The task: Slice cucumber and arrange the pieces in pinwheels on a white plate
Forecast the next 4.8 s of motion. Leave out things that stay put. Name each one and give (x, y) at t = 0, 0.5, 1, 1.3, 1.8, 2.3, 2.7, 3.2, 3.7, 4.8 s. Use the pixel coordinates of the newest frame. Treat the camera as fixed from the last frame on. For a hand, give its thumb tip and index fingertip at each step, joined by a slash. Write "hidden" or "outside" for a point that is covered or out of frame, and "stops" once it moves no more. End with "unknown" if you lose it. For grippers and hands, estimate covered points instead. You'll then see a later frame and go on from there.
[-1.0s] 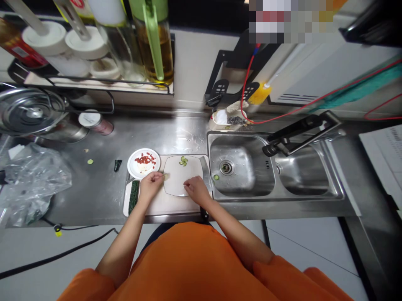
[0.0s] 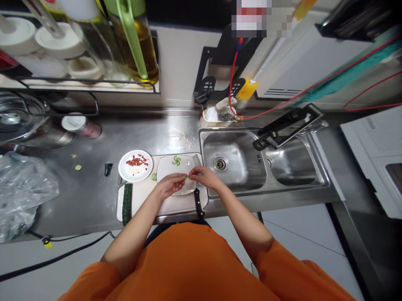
thin cucumber slice: hidden hidden hidden hidden hidden hidden hidden (154, 177) (154, 177) (177, 182)
left hand: (186, 178)/(186, 175) (188, 175)/(188, 174) (188, 174)/(189, 173) (188, 174)/(189, 173) (189, 178)/(191, 173) (189, 179)/(191, 173) (189, 180)/(191, 172) (180, 178)/(182, 172) (150, 181)/(148, 178) (177, 183)/(174, 182)
right hand: (190, 176)/(189, 177) (195, 172)/(193, 173) (194, 168)/(192, 169) (193, 168)/(192, 169) (197, 179)/(192, 172) (197, 180)/(192, 172) (197, 180)/(192, 172) (198, 181)/(193, 173) (186, 191)/(181, 188) (180, 181)/(179, 180)

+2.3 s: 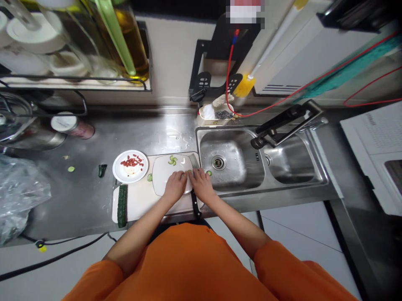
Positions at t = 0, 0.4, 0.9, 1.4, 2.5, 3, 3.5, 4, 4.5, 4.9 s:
thin cucumber slice: hidden hidden (150, 177) (149, 178) (172, 183) (183, 184) (187, 174) stops
left hand: (185, 179)/(188, 172) (185, 180)/(188, 172) (176, 178)/(178, 172) (145, 182)/(144, 178) (173, 184)/(170, 183) (182, 181)/(182, 180) (185, 173)/(184, 171) stops
right hand: (193, 180)/(189, 171) (194, 180)/(189, 172) (195, 181)/(189, 173) (182, 191)/(178, 188) (176, 181)/(175, 181) (186, 184)/(185, 186) (191, 176)/(190, 177) stops

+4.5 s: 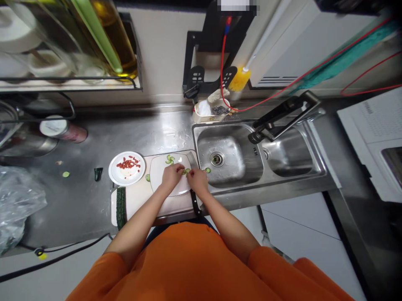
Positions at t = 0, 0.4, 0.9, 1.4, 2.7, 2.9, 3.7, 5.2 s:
thin cucumber slice: (148, 177) (148, 177) (148, 177) (148, 177) (146, 177) (146, 178) (166, 187) (171, 193)
left hand: (183, 169)/(185, 168) (183, 169)/(185, 168) (183, 169)/(185, 170) (183, 169)/(185, 170) (148, 180)/(147, 176) (147, 179)/(147, 176) (166, 184)/(167, 183) (170, 187)/(173, 185)
right hand: (190, 173)/(189, 175) (190, 173)/(190, 174) (189, 173)/(188, 173) (189, 173)/(188, 174) (177, 192)/(177, 193) (178, 193)/(177, 194) (171, 181)/(169, 182) (177, 186)/(177, 188)

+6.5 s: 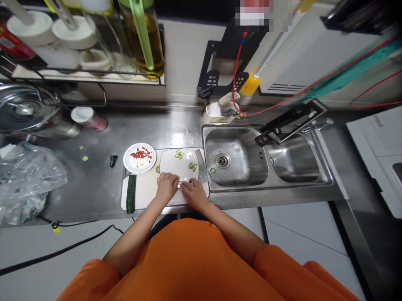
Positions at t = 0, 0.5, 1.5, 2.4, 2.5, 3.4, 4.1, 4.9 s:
thin cucumber slice: (158, 170) (157, 170) (159, 170) (177, 175) (177, 176) (179, 180) stops
left hand: (178, 179)/(178, 179) (155, 173)/(154, 170) (158, 172)/(157, 172) (176, 174)/(177, 173) (176, 175)/(177, 172) (177, 182)/(178, 182) stops
right hand: (183, 190)/(180, 186) (184, 190)/(182, 186) (182, 183)/(180, 182) (179, 172)/(179, 174) (179, 173)/(179, 174) (182, 176)/(182, 179) stops

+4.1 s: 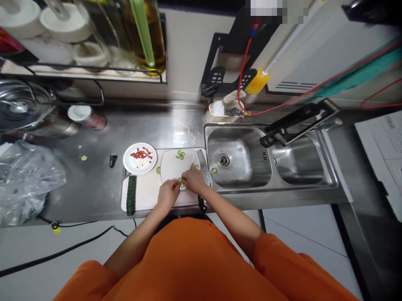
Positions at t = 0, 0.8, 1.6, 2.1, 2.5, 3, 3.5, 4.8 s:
left hand: (178, 184)/(180, 185) (178, 186)/(180, 185) (178, 187)/(181, 185) (156, 174)/(155, 169) (158, 173)/(158, 168) (158, 173)/(157, 170) (157, 173)/(154, 173) (164, 171)/(163, 170)
right hand: (183, 178)/(184, 180) (183, 179)/(182, 179) (186, 181)/(186, 182) (188, 182)/(187, 183) (189, 185)/(188, 186) (190, 186)/(188, 187) (189, 184)/(187, 185) (171, 169)/(170, 170)

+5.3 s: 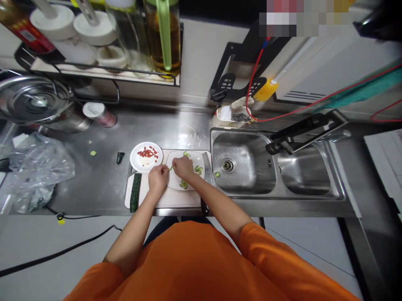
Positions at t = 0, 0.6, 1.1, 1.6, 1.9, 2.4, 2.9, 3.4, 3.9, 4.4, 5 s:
left hand: (166, 169)/(167, 168) (166, 169)/(168, 169) (166, 169)/(168, 169) (161, 169)/(161, 167) (162, 171)/(163, 165) (163, 172)/(163, 168) (164, 176)/(164, 169) (170, 174)/(171, 170) (170, 173)/(171, 170) (170, 173)/(171, 169) (160, 176)/(160, 172)
right hand: (176, 165)/(174, 166) (175, 166)/(175, 168) (176, 167)/(175, 169) (178, 168)/(177, 170) (180, 176)/(180, 178) (180, 180)/(180, 182) (177, 173)/(174, 167) (175, 174)/(171, 168) (175, 174)/(171, 168) (176, 174)/(171, 167) (182, 179)/(177, 175)

